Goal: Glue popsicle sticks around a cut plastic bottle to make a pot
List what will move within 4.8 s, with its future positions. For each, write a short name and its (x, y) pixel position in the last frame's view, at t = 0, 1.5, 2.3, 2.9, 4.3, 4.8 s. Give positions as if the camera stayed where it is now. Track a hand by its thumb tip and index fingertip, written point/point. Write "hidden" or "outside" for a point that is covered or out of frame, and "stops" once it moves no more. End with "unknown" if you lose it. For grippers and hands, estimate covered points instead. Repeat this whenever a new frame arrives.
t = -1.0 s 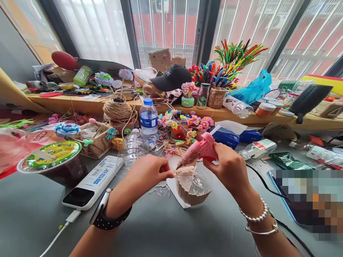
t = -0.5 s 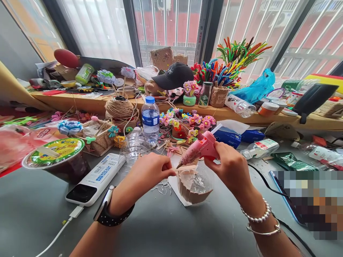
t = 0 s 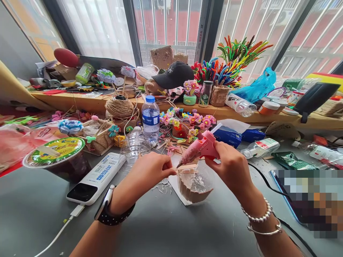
right hand: (208, 154)/(208, 144) (209, 154)/(209, 145) (209, 152)/(209, 141) (211, 152)/(210, 137) (213, 151)/(212, 137) (215, 152)/(217, 147)

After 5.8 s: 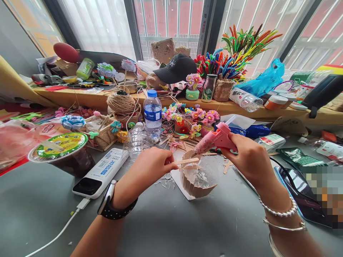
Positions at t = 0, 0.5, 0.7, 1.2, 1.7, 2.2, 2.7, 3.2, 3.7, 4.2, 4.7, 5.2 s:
right hand: (222, 145)/(225, 141) (219, 147)/(225, 141) (218, 147)/(225, 140) (215, 149)/(221, 139) (215, 149)/(220, 138) (217, 149)/(222, 141) (219, 147)/(222, 142) (219, 147)/(223, 144) (220, 147)/(223, 146) (223, 146)/(224, 144) (225, 147)/(227, 145) (225, 149)/(226, 143)

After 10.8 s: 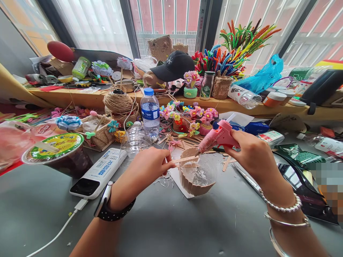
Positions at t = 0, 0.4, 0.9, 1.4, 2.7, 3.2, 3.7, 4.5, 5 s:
pink hot glue gun: (219, 136) (220, 136) (221, 135) (227, 135) (241, 157) (238, 160) (242, 164) (251, 172) (251, 172)
wooden popsicle stick: (185, 159) (186, 159) (186, 159) (186, 159) (192, 142) (195, 144) (200, 150) (191, 157) (208, 150)
left hand: (175, 163)/(168, 170) (175, 164)/(167, 170) (175, 163)/(167, 170) (175, 163)/(167, 170) (178, 152)/(173, 153) (179, 153)/(176, 154) (183, 155)/(178, 154) (183, 159)/(180, 166) (183, 164)/(186, 167)
right hand: (222, 145)/(226, 141) (224, 144)/(227, 140) (225, 144)/(227, 138) (236, 142)/(236, 137) (241, 164)/(243, 166) (238, 167)/(239, 168) (242, 166)/(249, 164) (200, 163)/(193, 153) (199, 162)/(195, 163)

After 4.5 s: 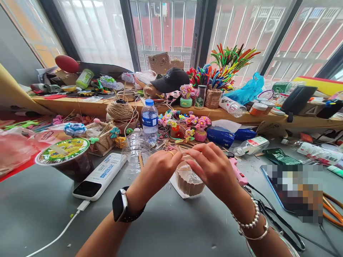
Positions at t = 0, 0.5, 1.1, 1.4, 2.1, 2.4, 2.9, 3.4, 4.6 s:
wooden popsicle stick: (185, 156) (198, 150) (215, 142) (228, 141) (210, 159) (208, 163) (196, 177) (197, 182) (193, 185)
cut plastic bottle pot with popsicle sticks: (189, 181) (189, 181) (187, 172) (187, 169) (186, 196) (185, 192) (185, 188) stops
left hand: (178, 158)/(176, 164) (178, 161)/(181, 164) (207, 184)/(202, 172) (204, 182)/(196, 183) (200, 165)/(181, 171) (193, 161)/(181, 170) (188, 154)/(183, 166) (187, 152)/(180, 165) (187, 153)/(180, 166)
right hand: (191, 160)/(186, 152) (190, 159)/(188, 161) (218, 142)/(218, 144) (238, 137)/(244, 139) (214, 142)/(220, 149) (210, 145)/(215, 152) (194, 158)/(200, 162) (194, 161)/(201, 167) (190, 165)/(199, 169)

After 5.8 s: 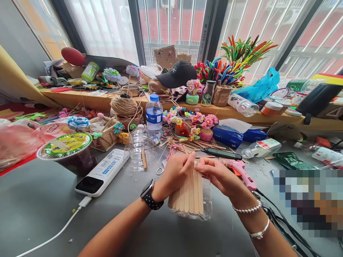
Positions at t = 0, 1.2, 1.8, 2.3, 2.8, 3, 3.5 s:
right hand: (196, 167)/(205, 172) (196, 168)/(205, 172) (197, 169)/(205, 174) (199, 186)/(206, 190) (198, 187)/(204, 190) (198, 187)/(207, 189) (198, 187)/(201, 193)

